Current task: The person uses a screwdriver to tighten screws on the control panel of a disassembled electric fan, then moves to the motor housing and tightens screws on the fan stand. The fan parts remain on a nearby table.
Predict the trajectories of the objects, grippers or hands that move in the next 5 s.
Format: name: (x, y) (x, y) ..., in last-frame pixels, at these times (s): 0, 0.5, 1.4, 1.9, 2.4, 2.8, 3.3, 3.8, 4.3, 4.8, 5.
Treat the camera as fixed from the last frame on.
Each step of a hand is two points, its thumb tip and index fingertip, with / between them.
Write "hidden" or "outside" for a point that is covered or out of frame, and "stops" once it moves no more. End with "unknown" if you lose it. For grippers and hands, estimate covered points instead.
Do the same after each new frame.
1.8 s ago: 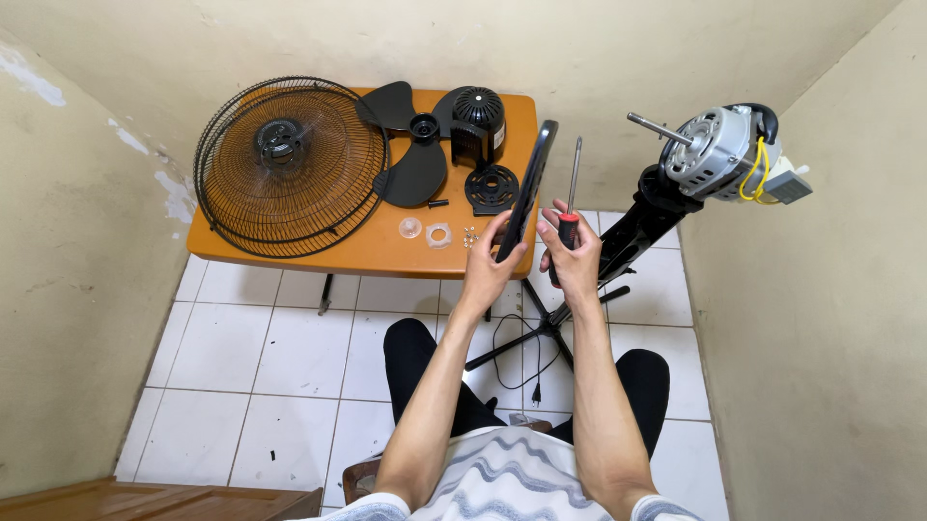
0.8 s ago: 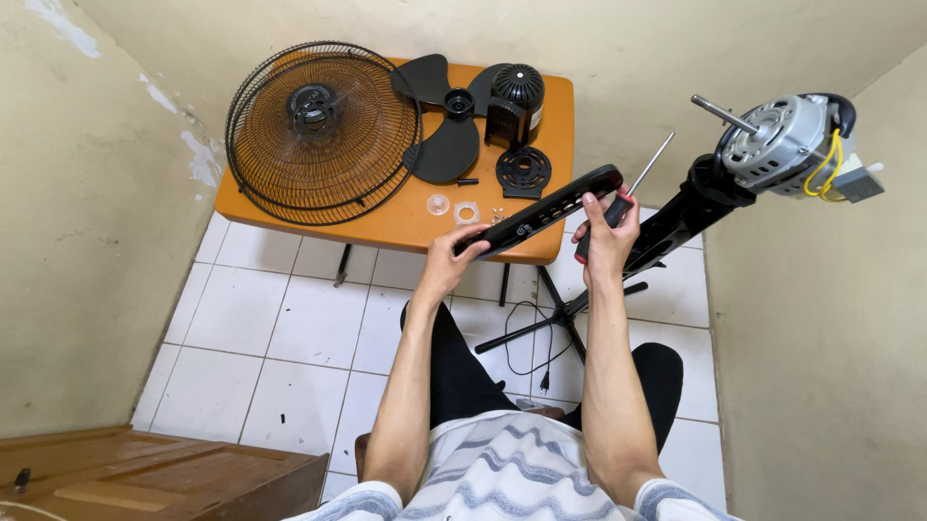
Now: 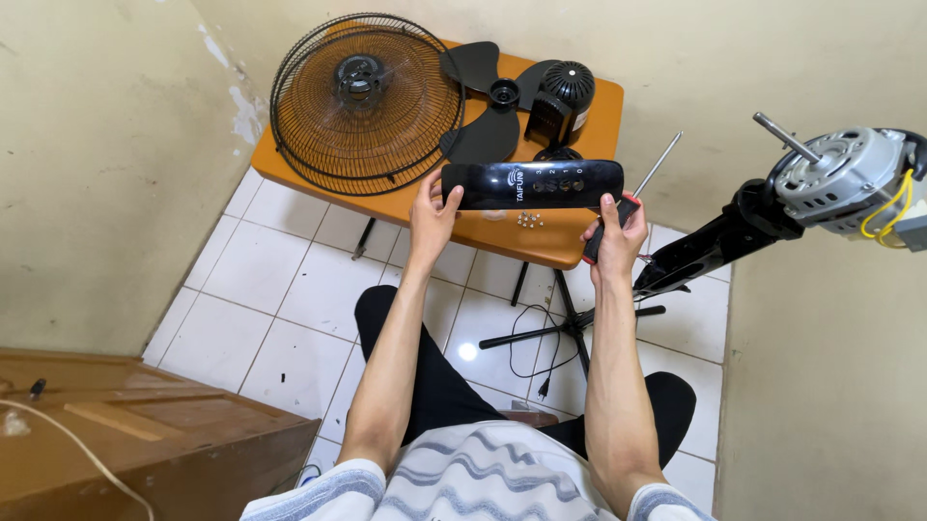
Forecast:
black control panel cover: (532, 185) (475, 207) (455, 208) (455, 206) (454, 202) (454, 199) (467, 203) stops
red and black screwdriver: (629, 201) (561, 217) (515, 230) (514, 231) (516, 229) (537, 231) (614, 252) (649, 271) (641, 272) stops
small wired switch assembly: hidden (613, 242) (613, 242) (613, 242) (613, 242) (613, 242) (613, 242) (624, 244) (614, 253) (606, 264) (610, 267)
left hand: (459, 188)/(441, 167) (418, 217)/(397, 192) (420, 213)/(395, 201) (418, 210)/(396, 194) (441, 210)/(421, 186) (485, 221)/(472, 195) (573, 248)/(568, 218) (614, 260)/(614, 234) (608, 259)/(606, 237) (602, 277)/(601, 259) (601, 279)/(600, 260)
right hand: (608, 195)/(614, 196) (539, 217)/(551, 214) (501, 234)/(514, 231) (500, 235)/(518, 225) (504, 231)/(519, 222) (528, 239)/(538, 228) (601, 257)/(618, 246) (637, 275)/(651, 263) (629, 276)/(644, 266) (623, 277)/(635, 267) (623, 277)/(634, 265)

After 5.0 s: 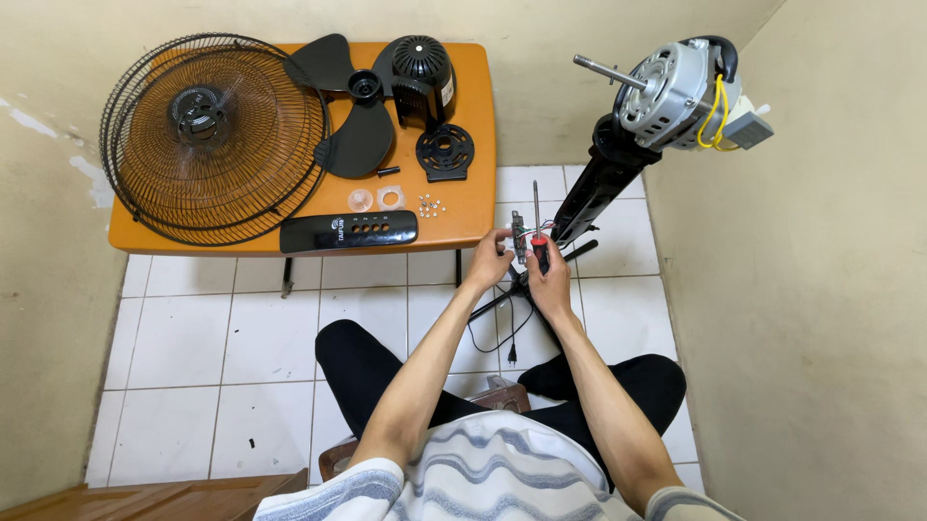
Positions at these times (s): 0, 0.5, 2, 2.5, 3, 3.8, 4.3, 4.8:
red and black screwdriver: (539, 243) (543, 248) (643, 209) (642, 197) (640, 180) (638, 179) (645, 219) (611, 248)
fan stand with motor: (617, 156) (617, 156) (604, 163) (591, 170) (588, 162) (594, 152) stops
left hand: (514, 253)/(507, 233) (514, 244)/(511, 227) (606, 152)/(591, 108) (596, 152)/(593, 125) (594, 151)/(589, 120) (587, 133)/(587, 118) (589, 155)/(590, 125) (595, 174)/(592, 124)
right hand: (528, 251)/(535, 235) (533, 256)/(544, 237) (617, 192)/(626, 193) (610, 180)/(616, 182) (609, 173)/(613, 182) (607, 174)/(606, 181) (639, 218)/(624, 207) (599, 256)/(603, 241)

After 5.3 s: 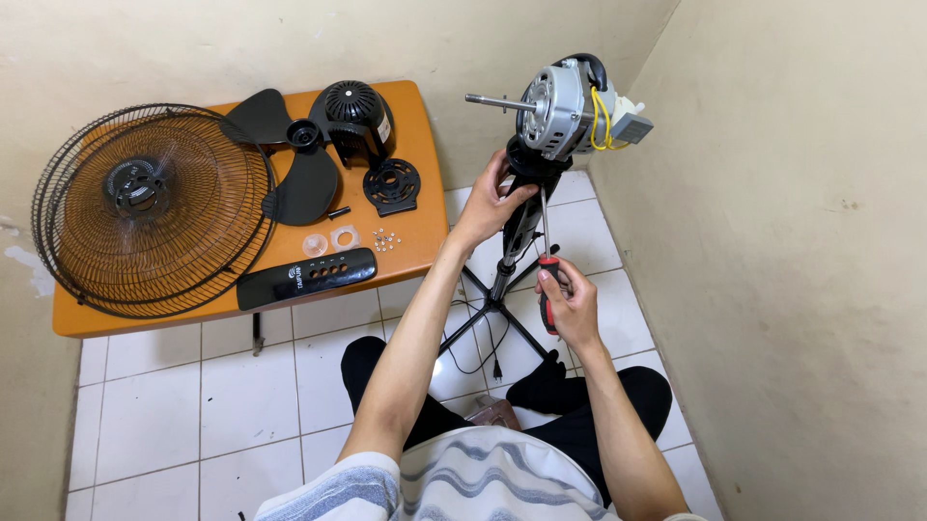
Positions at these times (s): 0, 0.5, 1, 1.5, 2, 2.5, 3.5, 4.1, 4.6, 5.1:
red and black screwdriver: (547, 263) (556, 259) (556, 255) (564, 253) (562, 254) stops
left hand: (534, 189)/(523, 147) (534, 190)/(522, 148) (535, 187)/(521, 146) (536, 184)/(517, 143) (534, 185)/(518, 145) (536, 186)/(521, 147) (534, 186)/(519, 146) (515, 159)/(516, 153) (512, 151)/(514, 161) (511, 152)/(514, 160)
right hand: (541, 274)/(538, 264) (566, 261)/(535, 259) (568, 253)/(539, 250) (574, 250)/(546, 252) (571, 253)/(546, 251) (570, 249)/(540, 248) (566, 259)/(544, 244) (573, 265)/(547, 245) (568, 258)/(544, 243) (578, 257)/(540, 254)

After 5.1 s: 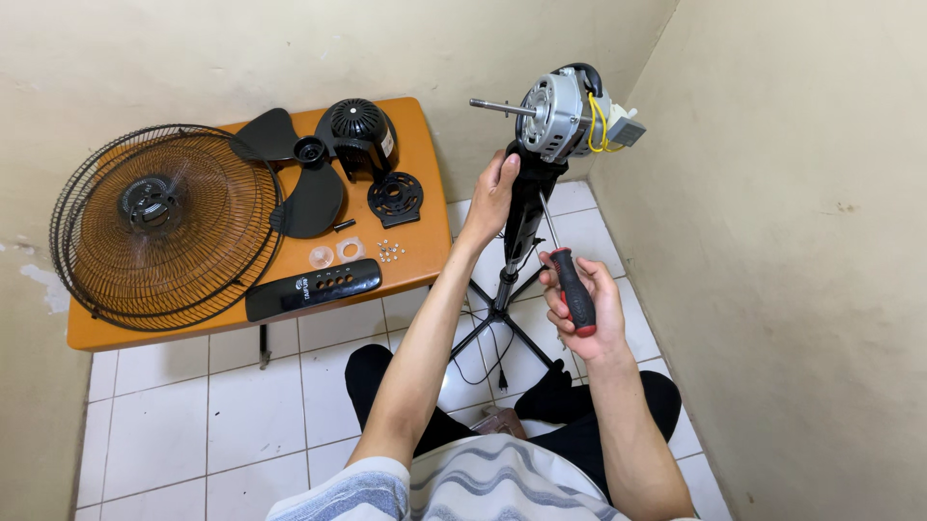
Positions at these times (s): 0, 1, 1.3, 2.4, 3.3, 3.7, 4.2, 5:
left hand: (513, 157)/(516, 166) (516, 158)/(518, 151) (518, 151)/(515, 117) (481, 99)/(508, 107) (497, 99)/(520, 120) (498, 105)/(521, 124) (543, 125)/(518, 121) (557, 143)/(517, 115)

